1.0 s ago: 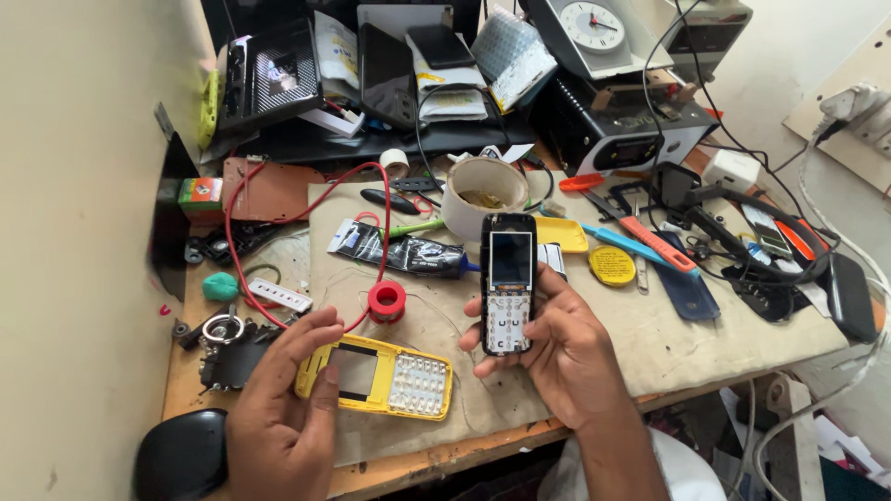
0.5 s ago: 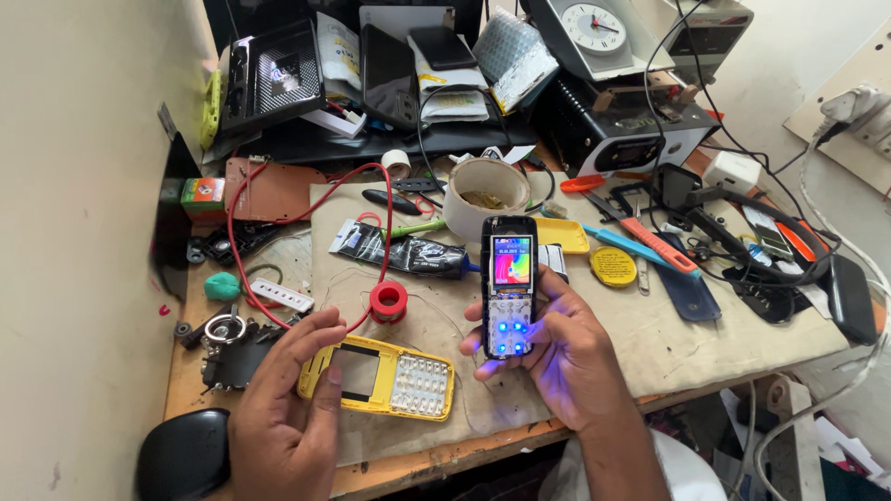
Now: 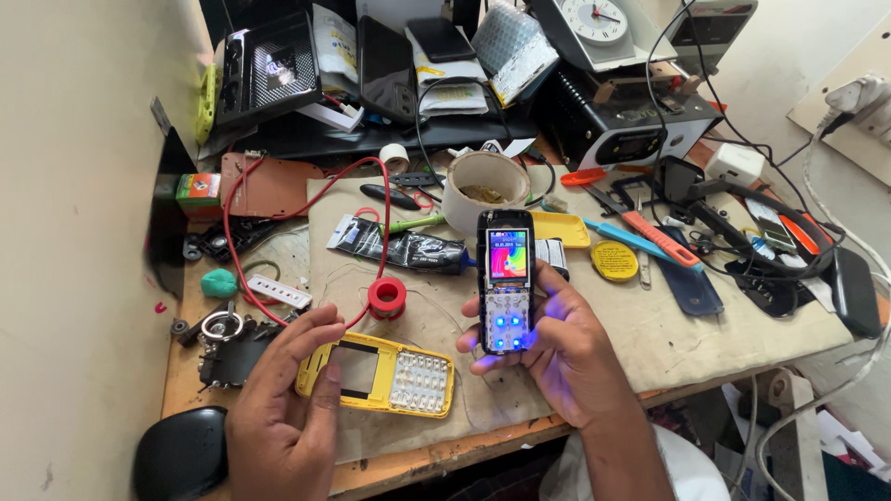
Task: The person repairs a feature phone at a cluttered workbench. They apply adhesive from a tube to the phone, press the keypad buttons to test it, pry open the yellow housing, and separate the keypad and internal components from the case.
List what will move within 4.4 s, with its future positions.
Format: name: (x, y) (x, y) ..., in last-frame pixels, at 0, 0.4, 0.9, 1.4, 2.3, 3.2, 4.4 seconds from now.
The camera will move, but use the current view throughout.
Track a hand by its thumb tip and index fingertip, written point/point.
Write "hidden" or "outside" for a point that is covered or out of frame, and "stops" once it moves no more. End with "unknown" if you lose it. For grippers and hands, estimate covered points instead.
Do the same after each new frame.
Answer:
yellow phone front housing: (377, 376) (377, 376) (377, 376) (377, 376) (377, 376) (421, 341) (477, 301)
rubber phone keypad: (420, 383) (420, 383) (420, 383) (420, 383) (420, 383) (451, 353) (463, 343)
left hand: (334, 369)/(339, 328) (334, 369)/(339, 330) (337, 369)/(342, 329) (339, 376)/(345, 329) (354, 423)/(372, 352) (450, 374)/(399, 277) (488, 377)/(454, 310)
right hand: (532, 333)/(497, 259) (530, 344)/(496, 261) (529, 325)/(497, 264) (536, 320)/(502, 269) (533, 316)/(501, 260) (518, 303)/(495, 251) (511, 338)/(507, 268)

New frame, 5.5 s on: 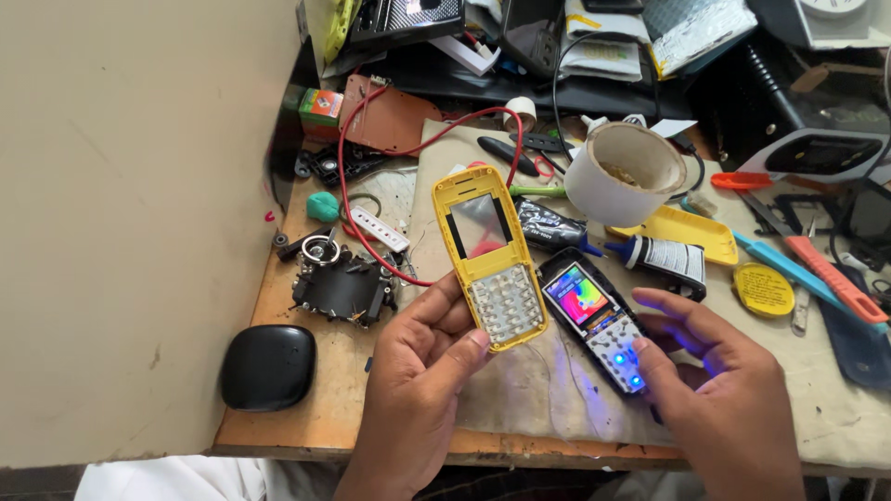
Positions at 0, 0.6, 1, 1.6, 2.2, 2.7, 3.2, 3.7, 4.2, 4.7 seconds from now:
yellow phone front housing: (489, 260) (520, 272) (520, 275) (524, 276) (527, 300) (499, 320) (495, 311) (505, 311) stops
rubber phone keypad: (505, 303) (539, 321) (542, 324) (543, 323) (547, 341) (501, 360) (540, 350) (533, 406) (523, 428) (524, 441)
left hand: (485, 336)/(492, 266) (518, 356)/(513, 276) (527, 371)/(524, 285) (525, 372)/(526, 297) (532, 354)/(515, 286) (475, 386)/(477, 313) (454, 354)/(435, 299) (549, 435)/(538, 368) (534, 449)/(531, 399) (536, 456)/(539, 413)
right hand: (637, 348)/(641, 297) (561, 371)/(570, 319) (554, 380)/(565, 327) (553, 372)/(559, 341) (571, 357)/(561, 350) (527, 364)/(517, 356) (621, 345)/(569, 325) (593, 385)/(553, 378) (583, 428)/(566, 394) (567, 451)/(570, 404)

